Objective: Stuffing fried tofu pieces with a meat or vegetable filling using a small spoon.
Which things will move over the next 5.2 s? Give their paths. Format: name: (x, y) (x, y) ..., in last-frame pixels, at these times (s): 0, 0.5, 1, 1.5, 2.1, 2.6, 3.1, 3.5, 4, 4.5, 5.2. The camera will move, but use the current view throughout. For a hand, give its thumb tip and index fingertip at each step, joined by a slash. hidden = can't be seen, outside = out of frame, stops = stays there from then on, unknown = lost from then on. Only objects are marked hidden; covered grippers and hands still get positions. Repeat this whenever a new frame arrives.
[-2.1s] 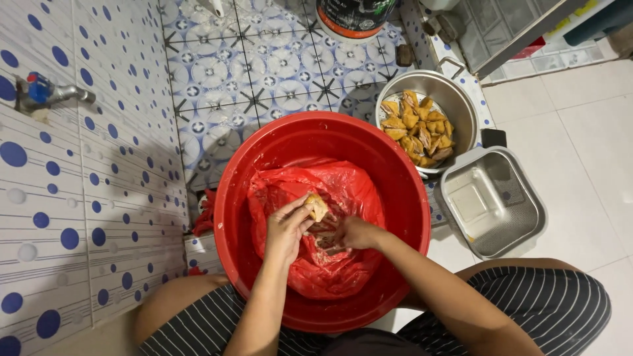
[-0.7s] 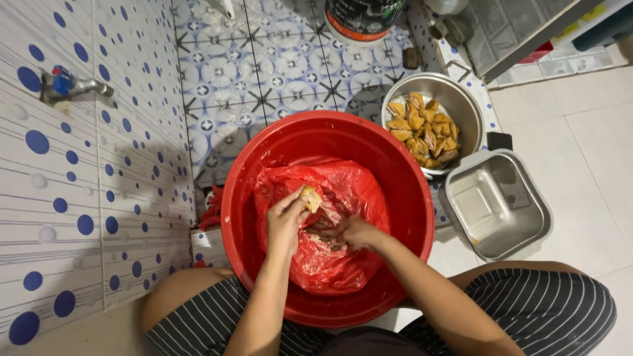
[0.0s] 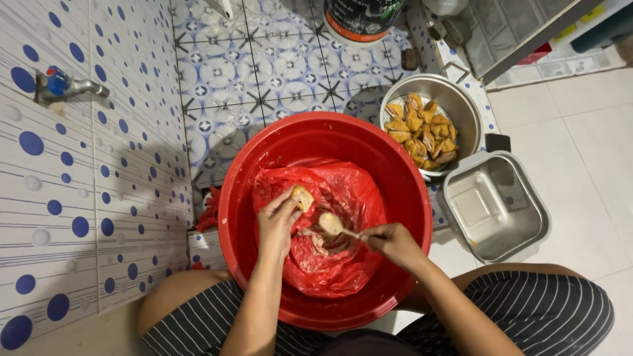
small metal spoon: (344, 230) (341, 246) (334, 256) (341, 224) (337, 212) (346, 224) (350, 224) (349, 232) (357, 226) (366, 207) (325, 238)
fried tofu piece: (302, 198) (303, 197) (302, 196) (303, 196) (316, 208) (317, 209) (317, 205) (330, 218) (326, 214) (325, 214) (320, 209)
left hand: (298, 198)/(292, 189) (299, 196)/(293, 187) (297, 195)/(292, 186) (299, 196)/(293, 187) (305, 206)/(308, 202) (306, 209)/(311, 205) (309, 210)/(307, 201) (322, 216)/(320, 208) (319, 209)/(318, 202) (321, 212)/(319, 207) (314, 205)/(311, 199)
right hand: (366, 243)/(361, 236) (347, 248)/(345, 245) (350, 256)/(346, 250) (365, 234)/(360, 227) (357, 234)/(348, 222) (372, 248)/(361, 234) (374, 244)/(365, 233) (370, 244)/(364, 237) (380, 241)/(373, 233) (397, 230)/(384, 219) (342, 247)/(341, 247)

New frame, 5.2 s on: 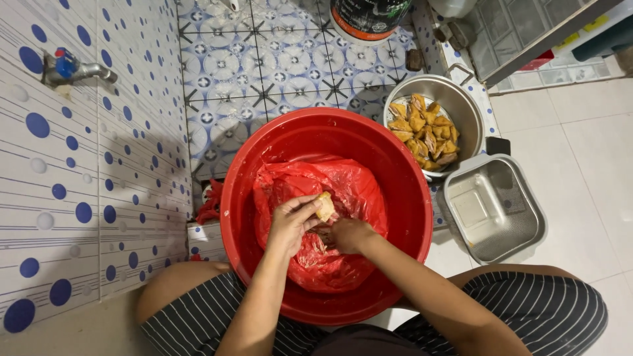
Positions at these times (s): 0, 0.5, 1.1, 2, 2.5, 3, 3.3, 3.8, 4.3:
small metal spoon: (326, 235) (342, 227) (323, 232) (352, 210) (345, 223) (372, 216) (357, 226) (375, 217) (379, 209)
fried tofu piece: (324, 206) (319, 204) (316, 202) (315, 202) (324, 208) (317, 201) (330, 212) (333, 218) (336, 226)
left hand: (319, 202)/(316, 196) (315, 200)/(312, 195) (312, 199)/(309, 194) (311, 199)/(309, 196) (313, 207)/(315, 205) (306, 202)/(311, 194) (321, 212)/(323, 202) (332, 216)/(332, 207) (336, 223)/(338, 214)
right hand: (343, 244)/(342, 245) (354, 233)/(350, 231) (333, 244)/(334, 242) (369, 229)/(365, 221) (368, 247)/(360, 232) (391, 244)/(385, 231) (383, 244)/(372, 234) (398, 234)/(391, 227) (401, 233)/(391, 222)

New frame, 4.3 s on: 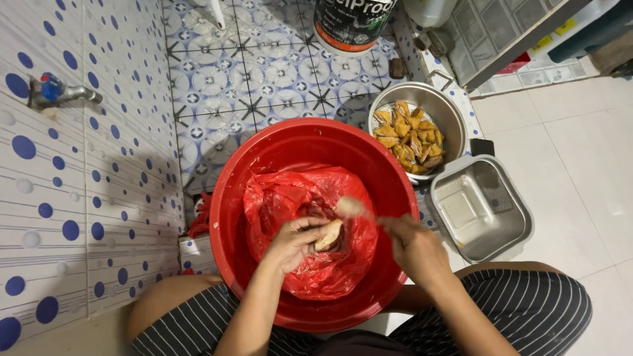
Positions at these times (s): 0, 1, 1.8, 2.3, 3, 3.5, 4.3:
small metal spoon: (366, 215) (346, 210) (445, 108) (488, 145) (451, 211) (504, 164) (362, 184)
fried tofu piece: (328, 234) (338, 233) (397, 149) (426, 107) stops
fried tofu piece: (461, 244) (461, 244) (461, 244) (461, 244) (464, 211) (468, 181) (333, 212)
left hand: (326, 230)/(327, 222) (332, 222)/(349, 225) (318, 218)/(321, 217) (313, 217)/(316, 212) (312, 213)/(314, 206) (315, 215)/(319, 208) (337, 229)/(331, 208)
right hand: (388, 237)/(378, 227) (362, 232)/(357, 221) (440, 118)/(448, 110) (469, 167)/(474, 167) (444, 220)/(461, 227) (460, 185)/(486, 189) (337, 225)/(364, 221)

